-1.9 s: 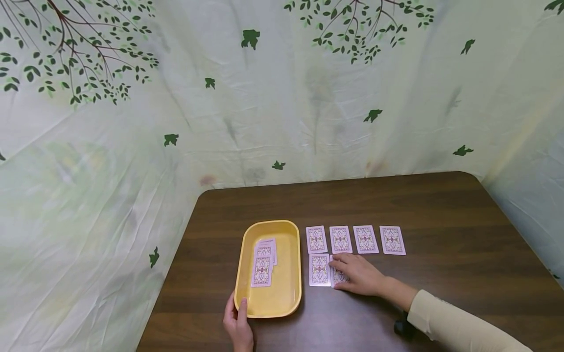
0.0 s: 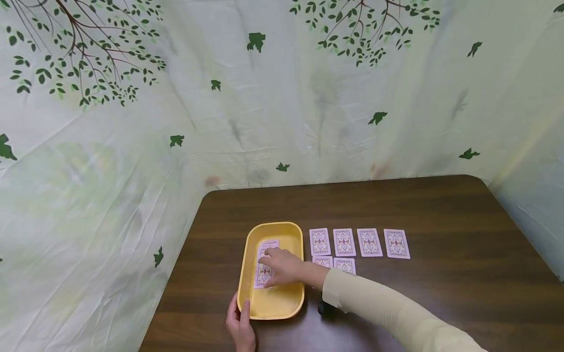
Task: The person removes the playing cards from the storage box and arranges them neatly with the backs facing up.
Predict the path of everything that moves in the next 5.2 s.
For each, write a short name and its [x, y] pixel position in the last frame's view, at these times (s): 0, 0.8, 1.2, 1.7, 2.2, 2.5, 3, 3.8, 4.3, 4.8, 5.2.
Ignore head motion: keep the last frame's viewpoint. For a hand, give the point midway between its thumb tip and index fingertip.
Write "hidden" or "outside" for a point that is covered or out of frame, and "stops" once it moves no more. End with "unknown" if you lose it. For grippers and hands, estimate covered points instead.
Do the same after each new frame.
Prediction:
pink-backed playing card: [264, 274] [264, 275] [264, 275] [264, 276] [264, 276] [263, 276] [263, 277] [263, 278] [263, 276] [267, 269] [276, 252]
right hand: [254, 274] [252, 285] [252, 278] [254, 277] [252, 278] [251, 280] [252, 279] [249, 282] [251, 279] [255, 270] [263, 256]

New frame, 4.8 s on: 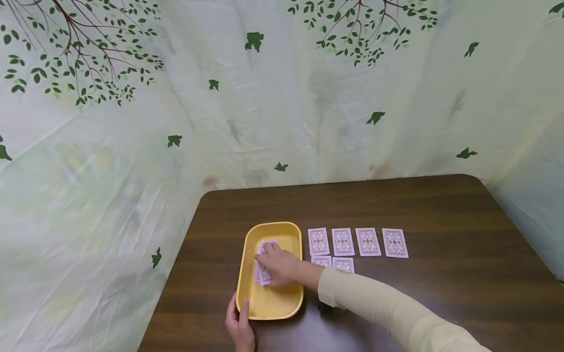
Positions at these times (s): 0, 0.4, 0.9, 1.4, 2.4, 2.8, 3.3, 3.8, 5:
pink-backed playing card: [266, 269] [275, 252] [298, 241] [335, 257] [375, 284] [375, 281] [374, 277] [373, 275] [371, 272]
right hand: [254, 270] [262, 256] [283, 243] [318, 257] [358, 283] [360, 284] [359, 280] [359, 276] [357, 261]

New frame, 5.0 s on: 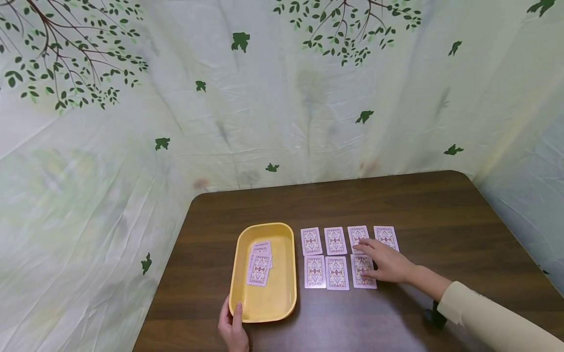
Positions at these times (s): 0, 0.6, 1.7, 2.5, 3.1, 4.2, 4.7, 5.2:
right hand: [349, 260] [316, 234] [249, 268] [248, 275] [251, 273] [246, 272] stops

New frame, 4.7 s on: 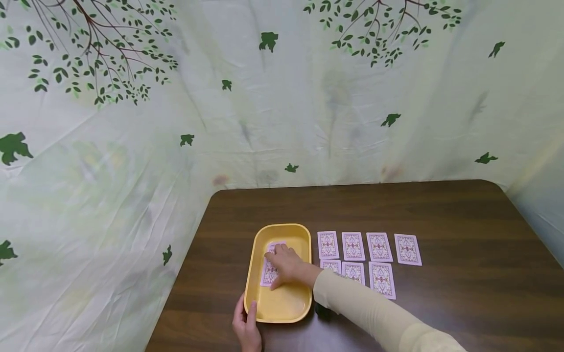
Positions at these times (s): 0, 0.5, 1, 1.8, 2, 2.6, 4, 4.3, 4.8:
pink-backed playing card: [271, 271] [272, 272] [271, 271] [271, 272] [271, 272] [271, 272] [317, 244] [375, 260] [418, 285]
right hand: [260, 273] [261, 271] [260, 270] [260, 271] [262, 272] [260, 274] [301, 249] [356, 261] [399, 287]

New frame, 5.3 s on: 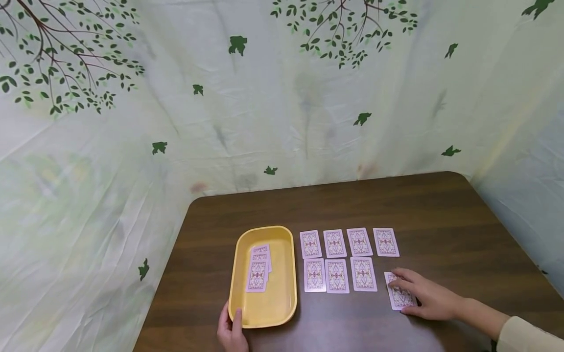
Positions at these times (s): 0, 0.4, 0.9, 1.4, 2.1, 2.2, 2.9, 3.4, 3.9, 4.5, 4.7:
pink-backed playing card: [400, 290] [397, 286] [394, 278] stops
right hand: [386, 298] [383, 294] [380, 287] [380, 283] [379, 283] [378, 282] [329, 240] [270, 256] [250, 276] [248, 282] [249, 282]

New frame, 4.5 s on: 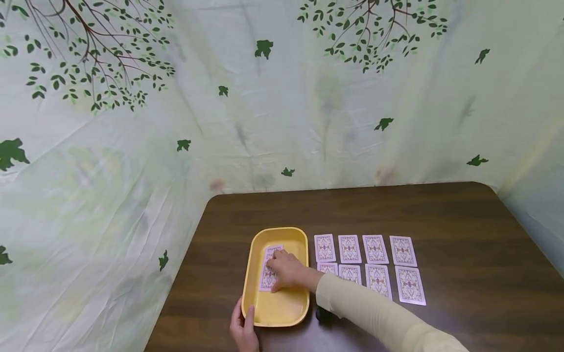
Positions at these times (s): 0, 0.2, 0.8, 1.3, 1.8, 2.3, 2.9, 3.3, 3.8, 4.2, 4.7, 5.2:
pink-backed playing card: [270, 277] [269, 277] [269, 277] [269, 277] [269, 277] [267, 278] [269, 275] [273, 266] [297, 257] [316, 269] [326, 299] [335, 317]
right hand: [262, 281] [263, 281] [262, 278] [260, 276] [258, 281] [257, 281] [255, 279] [260, 269] [282, 261] [300, 270] [311, 302] [320, 321]

